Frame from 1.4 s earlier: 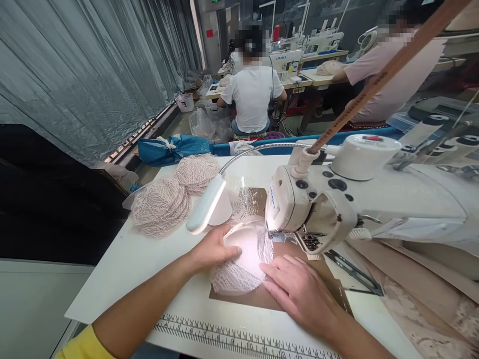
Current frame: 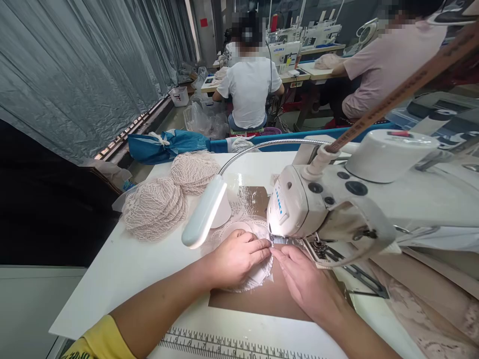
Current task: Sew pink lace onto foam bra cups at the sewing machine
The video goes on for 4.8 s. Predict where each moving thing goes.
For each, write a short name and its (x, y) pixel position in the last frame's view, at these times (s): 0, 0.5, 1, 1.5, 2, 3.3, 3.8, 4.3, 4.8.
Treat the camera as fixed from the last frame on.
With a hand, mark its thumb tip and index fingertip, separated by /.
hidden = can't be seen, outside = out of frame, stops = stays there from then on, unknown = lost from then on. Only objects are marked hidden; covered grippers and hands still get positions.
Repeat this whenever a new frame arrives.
foam bra cup with pink lace: (245, 261) (245, 257) (244, 248) (246, 241) (246, 237) (245, 230) (245, 229) (244, 222) (243, 215)
left hand: (257, 262)/(272, 252) (258, 259)/(271, 245) (260, 251)/(271, 241) (260, 254)/(268, 242) (259, 257)/(272, 247) (262, 261)/(272, 250) (265, 260)/(272, 249) (264, 255)/(272, 248) (259, 245)/(268, 240)
right hand: (288, 261)/(270, 248) (288, 256)/(273, 244) (289, 258)/(273, 246) (290, 262)/(271, 250) (294, 264)/(272, 253) (292, 280)/(267, 271) (293, 279)/(275, 280) (295, 267)/(272, 255) (295, 257)/(274, 243)

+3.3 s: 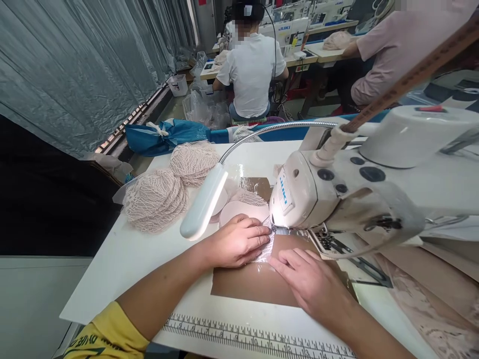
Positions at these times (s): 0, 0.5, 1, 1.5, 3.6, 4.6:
foam bra cup with pink lace: (247, 221) (247, 221) (246, 214) (244, 207) (238, 233) (242, 234)
left hand: (264, 252)/(274, 241) (267, 251)/(274, 240) (266, 246)/(274, 239) (261, 236)/(270, 231) (267, 258)/(259, 263) (270, 265)/(275, 244)
right hand: (294, 270)/(268, 262) (295, 269)/(276, 270) (298, 257)/(274, 246) (297, 247)/(276, 234) unknown

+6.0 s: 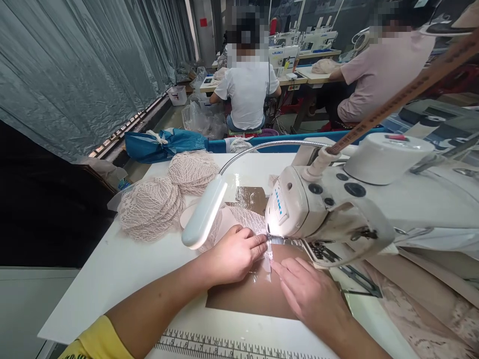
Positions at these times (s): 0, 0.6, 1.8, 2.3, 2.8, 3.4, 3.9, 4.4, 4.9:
foam bra cup with pink lace: (238, 227) (238, 216) (242, 283) (246, 298) (246, 328) (246, 338) (248, 342) (258, 315) (253, 281)
black thread snips: (358, 277) (358, 277) hidden hidden (274, 289) (264, 287) (261, 285) (290, 275) (287, 267)
left hand: (256, 258)/(268, 247) (251, 239)/(261, 226) (238, 255)/(239, 222) (247, 260)/(244, 258) (256, 293)/(257, 289) (258, 303)/(255, 298) (261, 304)/(249, 300) (238, 259)/(233, 260) (247, 233)/(251, 227)
right hand: (287, 272)/(271, 264) (282, 259)/(269, 246) (346, 270)/(331, 257) (313, 284)/(292, 260) (262, 287)/(251, 269) (262, 289)/(251, 277) (260, 285)/(253, 286) (277, 268)/(287, 276) (288, 266)/(273, 252)

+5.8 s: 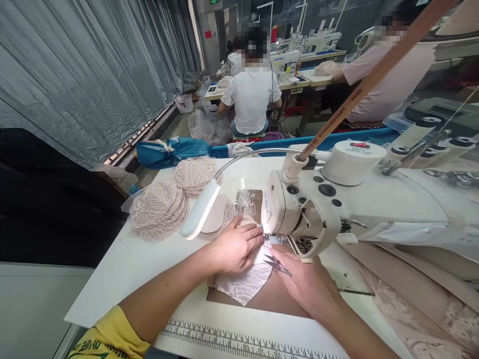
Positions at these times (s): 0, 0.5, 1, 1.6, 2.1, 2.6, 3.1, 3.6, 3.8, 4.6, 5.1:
foam bra cup with pink lace: (243, 267) (240, 263) (239, 255) (240, 247) (244, 293) (244, 315) (250, 320) (252, 321) (251, 320) (257, 294) (254, 282)
black thread snips: (278, 264) (274, 265) (271, 265) (273, 262) (284, 268) (281, 275) (274, 270) (280, 266) (281, 268) (291, 265) (279, 268)
left hand: (254, 255)/(266, 239) (252, 249)/(265, 240) (253, 244)/(264, 242) (252, 245)/(261, 234) (230, 269)/(234, 251) (255, 279)/(262, 271) (261, 278)/(266, 274) (261, 278)/(268, 274) (259, 271)/(263, 262) (257, 245)/(260, 242) (248, 234)/(248, 238)
right hand: (284, 263)/(269, 251) (286, 268)/(267, 249) (285, 268)/(266, 248) (277, 264)/(264, 252) (274, 267)/(262, 249) (270, 279)/(260, 255) (269, 275)/(260, 259) (268, 267)/(264, 260) (264, 274)/(276, 281) (284, 262)/(276, 260) (286, 267)/(268, 247)

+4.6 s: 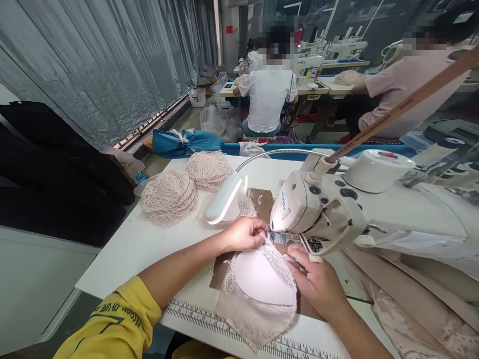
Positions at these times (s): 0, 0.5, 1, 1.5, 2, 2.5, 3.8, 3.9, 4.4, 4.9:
foam bra cup with pink lace: (259, 287) (257, 276) (258, 282) (251, 270) (249, 267) stops
black thread snips: (295, 264) (281, 266) (281, 266) (279, 266) (280, 268) (281, 270) (277, 257) stops
left hand: (263, 242)/(266, 240) (256, 230)/(256, 234) (268, 258)/(267, 251) (264, 251)/(271, 241) (266, 256)/(272, 246) (267, 250)/(257, 254) (267, 241)/(263, 248) (267, 243)/(264, 249) (265, 243)/(260, 249) (265, 247)/(264, 251)
right hand: (289, 260)/(280, 258) (289, 267)/(273, 245) stops

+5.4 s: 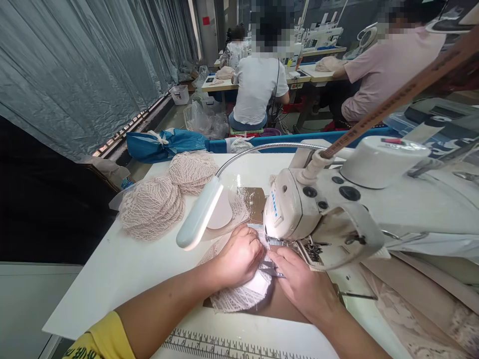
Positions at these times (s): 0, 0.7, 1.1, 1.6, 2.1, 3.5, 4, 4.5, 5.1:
foam bra cup with pink lace: (242, 276) (242, 273) (239, 266) (238, 266) (239, 260) (242, 264) (249, 311) (255, 314) (258, 322)
black thread snips: (272, 269) (282, 270) (275, 280) (275, 276) (274, 268) (284, 264) (282, 280) (286, 275) (285, 273)
left hand: (263, 252)/(261, 257) (261, 252)/(259, 254) (258, 252)/(257, 255) (263, 266)/(272, 253) (259, 258)/(271, 247) (257, 263)/(258, 244) (239, 269)/(236, 240) (252, 271)/(259, 267) (268, 281)/(265, 267)
right hand: (288, 267)/(266, 250) (293, 263)/(274, 250) (291, 273)/(268, 255) (289, 272)/(268, 254) (291, 264)/(270, 248) (285, 262)/(271, 247) (273, 276)/(260, 250) (274, 272)/(263, 260) (273, 273)/(268, 274)

